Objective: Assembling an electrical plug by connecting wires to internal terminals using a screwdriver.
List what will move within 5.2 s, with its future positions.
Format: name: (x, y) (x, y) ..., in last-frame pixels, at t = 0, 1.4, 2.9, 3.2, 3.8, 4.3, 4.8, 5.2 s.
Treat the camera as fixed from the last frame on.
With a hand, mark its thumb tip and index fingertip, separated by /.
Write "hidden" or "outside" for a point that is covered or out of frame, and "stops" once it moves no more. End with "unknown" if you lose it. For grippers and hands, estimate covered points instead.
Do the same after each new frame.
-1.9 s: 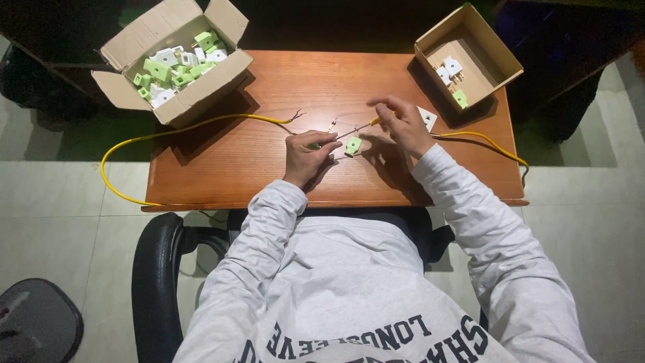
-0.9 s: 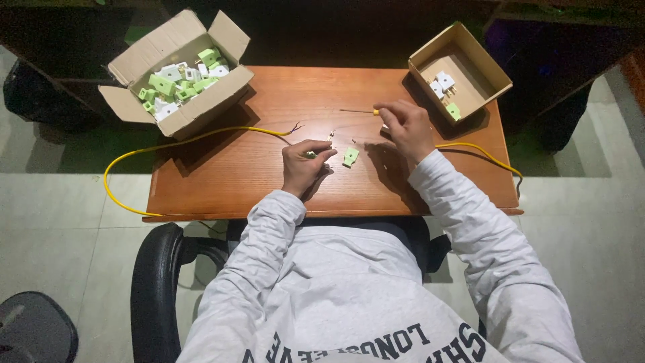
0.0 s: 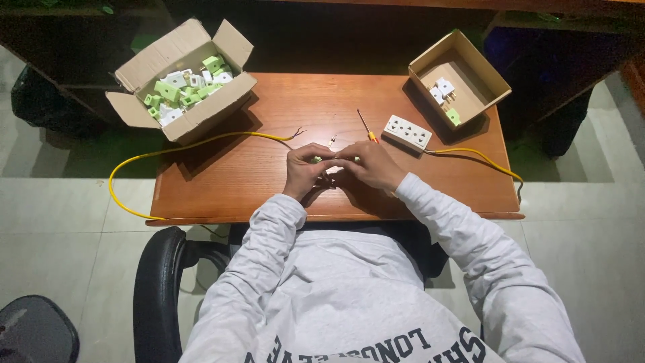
small brass terminal pin: (335, 159) (342, 145) (340, 146) stops
left hand: (341, 163)/(337, 154) (325, 142)/(323, 134) (338, 148)/(337, 143) (339, 149)/(338, 146) (344, 149)/(343, 146) (341, 151)/(338, 146) (343, 152)/(338, 148) (336, 152)/(335, 149)
right hand: (339, 163)/(333, 161) (351, 147)/(345, 144) (350, 146)/(349, 152) (346, 147)/(342, 148) (345, 147)/(342, 146) (341, 150)/(340, 148) (341, 149)/(341, 145) (373, 143)/(369, 135)

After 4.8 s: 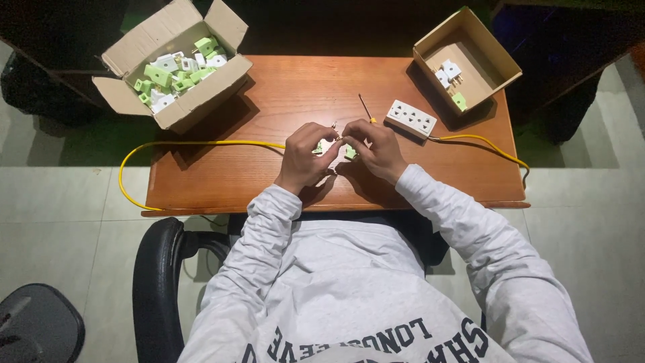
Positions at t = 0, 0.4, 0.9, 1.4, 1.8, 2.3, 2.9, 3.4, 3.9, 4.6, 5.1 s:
screwdriver with orange-yellow handle: (371, 118) (371, 118) (371, 118) (371, 118) (371, 118) (371, 118) (371, 118) (371, 118) (371, 120) (361, 138) (363, 122)
right hand: (342, 137)/(342, 133) (374, 130)/(371, 121) (349, 142)/(343, 140) (359, 137)/(348, 141) (351, 136)/(346, 139) (347, 134)/(342, 136) (348, 134)/(343, 135) (347, 134)/(343, 136) (372, 129)/(370, 121) (370, 133)/(370, 130) (363, 124)/(361, 117)

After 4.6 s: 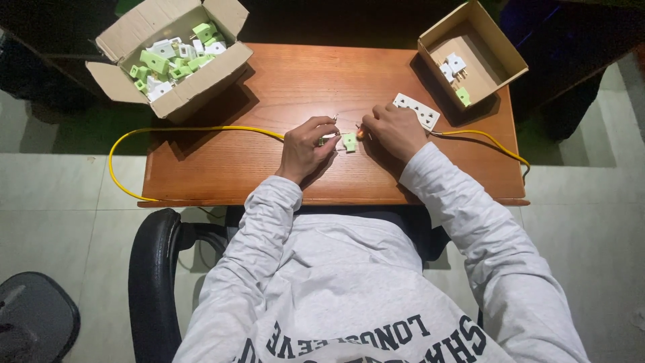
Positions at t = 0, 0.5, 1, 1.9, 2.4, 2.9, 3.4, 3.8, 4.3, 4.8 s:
screwdriver with orange-yellow handle: (363, 131) (366, 115) (359, 120) (355, 128) (354, 130) (353, 132) (355, 126) (354, 110) (348, 120) (349, 119)
small brass terminal pin: (340, 134) (338, 137) (338, 136) (340, 143) (340, 142) (342, 142) (346, 138) (350, 123) (346, 131) (345, 131)
left hand: (338, 136)/(337, 133) (337, 137)/(335, 134) (338, 138)/(336, 135) (340, 143)/(338, 141) (340, 144)/(338, 143) (341, 145)/(339, 142) (344, 140)/(340, 138) (348, 122)/(342, 121) (339, 132)/(338, 130) (340, 133)/(339, 132)
right hand: (372, 127)/(372, 123) (366, 117)/(364, 109) (356, 124)/(355, 116) (356, 128)/(364, 118) (353, 122)/(362, 119) (350, 132)/(360, 122) (356, 124)/(356, 114) (357, 107)/(359, 96) (343, 114)/(355, 111) (348, 113)/(361, 107)

